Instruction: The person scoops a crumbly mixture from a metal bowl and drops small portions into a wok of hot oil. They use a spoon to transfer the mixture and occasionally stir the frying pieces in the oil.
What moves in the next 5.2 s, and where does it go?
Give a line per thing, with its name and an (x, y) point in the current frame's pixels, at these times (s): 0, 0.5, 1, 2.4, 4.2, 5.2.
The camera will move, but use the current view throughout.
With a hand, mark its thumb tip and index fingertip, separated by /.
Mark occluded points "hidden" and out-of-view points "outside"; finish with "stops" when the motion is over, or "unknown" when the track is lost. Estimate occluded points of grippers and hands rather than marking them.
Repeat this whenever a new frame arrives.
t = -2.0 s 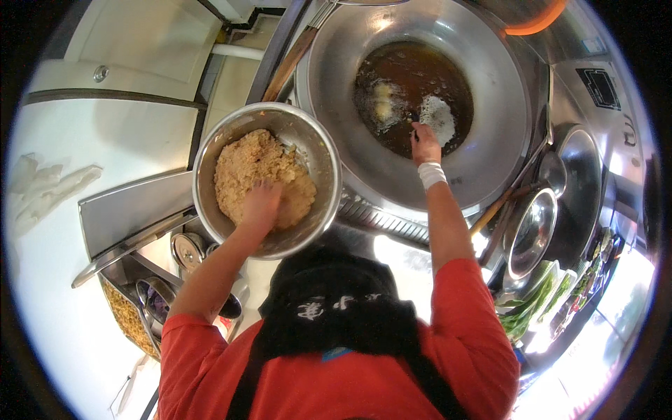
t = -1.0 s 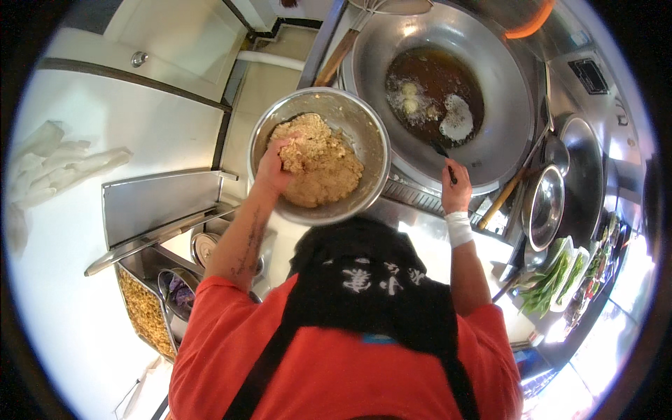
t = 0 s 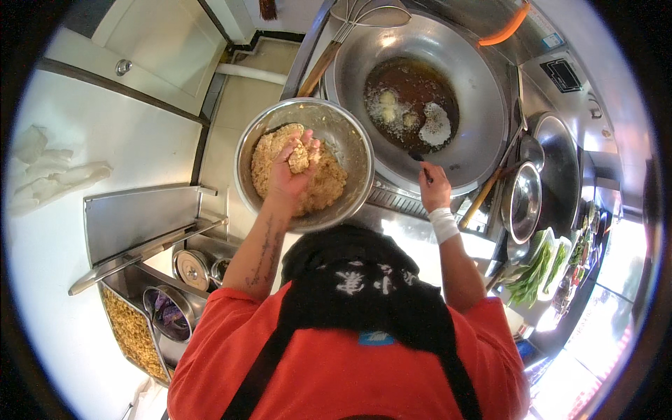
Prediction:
black spoon: (422, 166) (409, 157) (346, 148) (412, 103) (338, 153) (435, 131)
left hand: (289, 138)/(298, 134) (308, 150)/(309, 147) (331, 163)/(326, 157) (297, 174)/(285, 145) (322, 164)/(313, 156) (294, 173)/(284, 152)
right hand: (422, 172)/(423, 163) (410, 164)/(410, 154) (356, 157)/(353, 146) (414, 109)/(414, 98) (349, 159)/(345, 150) (439, 130)/(435, 128)

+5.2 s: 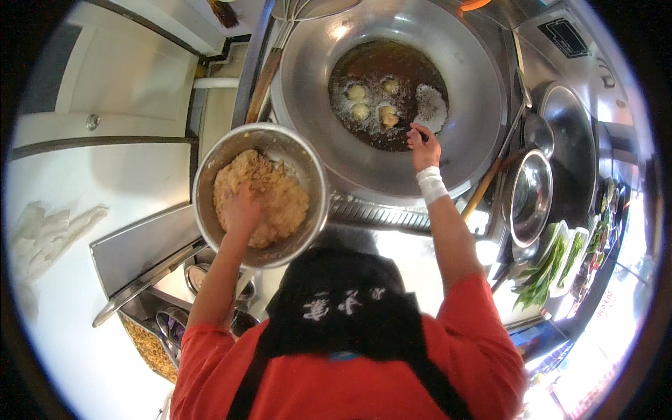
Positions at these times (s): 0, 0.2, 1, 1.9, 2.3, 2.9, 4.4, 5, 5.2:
black spoon: (411, 128) (414, 121) (433, 116) (378, 189) (282, 184) (289, 194) (419, 153) (416, 173) (410, 175)
crumbly tan mixture: (260, 197) (260, 197) (260, 196) (255, 200) (248, 204) (256, 199) (266, 198) (257, 198) (259, 197)
left hand: (258, 202)/(245, 181) (253, 205)/(234, 181) (241, 201)/(231, 187) (230, 175)/(245, 168) (263, 194)/(263, 189) (270, 201)/(265, 197) (259, 160)/(255, 146) (233, 178)/(245, 169) (243, 179)/(247, 173)
right hand: (414, 127)/(411, 124) (414, 124)/(416, 114) (430, 124)/(434, 114) (376, 194)/(375, 179) (293, 198)/(291, 185) (299, 194)/(295, 190) (417, 153)/(419, 142) (415, 181)/(419, 168) (406, 177)/(410, 163)

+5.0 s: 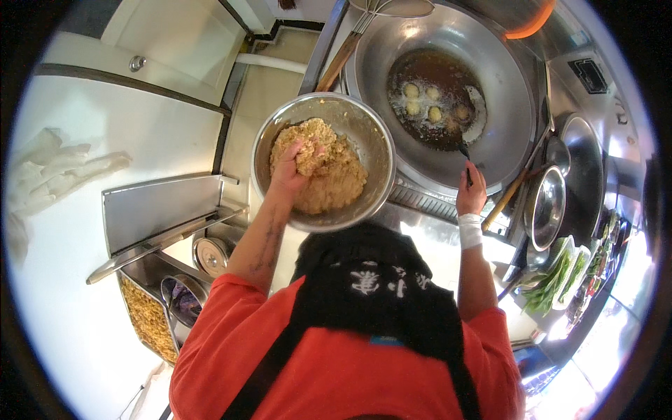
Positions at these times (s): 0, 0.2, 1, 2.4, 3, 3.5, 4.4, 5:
black spoon: (466, 165) (463, 165) (452, 159) (367, 158) (411, 133) (446, 95) (451, 164) (428, 163)
left hand: (299, 139)/(310, 133) (305, 143)/(309, 139) (309, 134)/(315, 133) (338, 160)/(330, 153) (328, 158)/(320, 151) (310, 182)/(308, 163) (295, 135)/(305, 130) (311, 136)/(316, 130)
right hand: (465, 172)/(469, 161) (460, 165)/(464, 155) (451, 163)/(453, 152) (373, 164)/(370, 156) (440, 139)/(428, 137) (443, 109)/(444, 97) (449, 173)/(452, 161) (427, 167)/(428, 153)

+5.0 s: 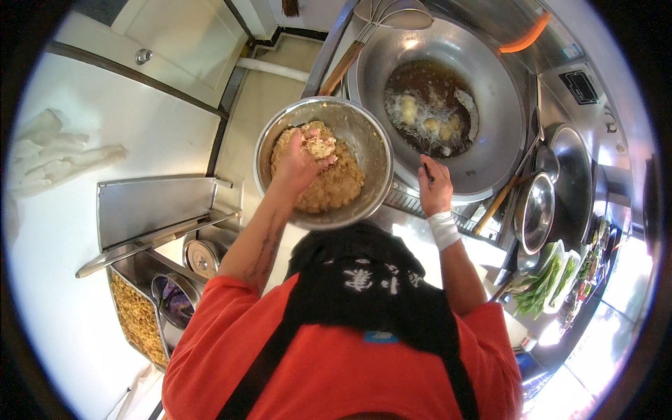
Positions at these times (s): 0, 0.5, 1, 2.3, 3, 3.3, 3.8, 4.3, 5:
black spoon: (424, 166) (406, 152) (370, 155) (469, 138) (446, 173) (441, 176) (437, 178) (422, 170) (409, 162)
left hand: (314, 136)/(318, 131) (325, 145)/(326, 143) (347, 163)/(337, 152) (313, 166)/(298, 140) (304, 143)/(308, 140) (300, 141)/(312, 141) (289, 146)/(313, 141) (302, 145)/(312, 141) (312, 169)/(307, 152)
right hand: (423, 169)/(424, 156) (412, 167)/(412, 154) (382, 164)/(376, 155) (464, 141)/(468, 135) (447, 183)/(449, 173) (439, 182)/(441, 170) (435, 181)/(436, 169) (419, 174)/(420, 160) (411, 177)/(412, 163)

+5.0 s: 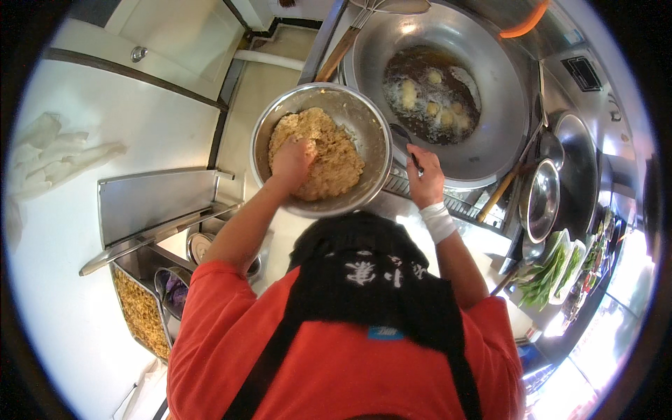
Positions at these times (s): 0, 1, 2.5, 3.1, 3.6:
black spoon: (408, 147) (355, 141) (420, 74) (439, 147) (429, 159)
left hand: (310, 157)/(305, 140) (323, 148)/(318, 145) (314, 169)/(305, 153) (283, 141)/(294, 136) (302, 134)/(307, 130)
right hand: (411, 162)/(411, 147) (366, 154)/(363, 142) (420, 80)/(421, 67) (435, 147)/(436, 136) (428, 166)/(429, 154)

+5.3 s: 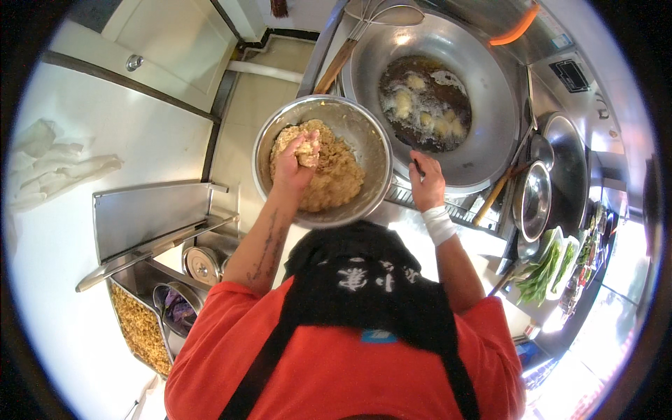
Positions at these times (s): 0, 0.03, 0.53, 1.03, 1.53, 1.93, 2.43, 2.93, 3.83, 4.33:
black spoon: (414, 160) (413, 158) (358, 151) (361, 158) (447, 105) (436, 103) (444, 157) (438, 167) (436, 164) (433, 164)
left hand: (298, 133)/(304, 132) (298, 133)/(304, 132) (332, 159)/(324, 150) (325, 162)/(319, 160) (317, 167)/(304, 144) (308, 178)/(298, 166) (313, 186)/(306, 174) (292, 164)/(298, 158) (291, 142)/(307, 138) (306, 144)/(312, 145)
right hand: (413, 165)/(414, 152) (413, 164)/(414, 152) (373, 160)/(369, 149) (391, 156)/(378, 155) (447, 108)/(447, 105) (434, 104)/(436, 97) (441, 157)/(442, 148) (436, 169)/(437, 159) (433, 165)/(434, 154) (429, 164)/(430, 154)

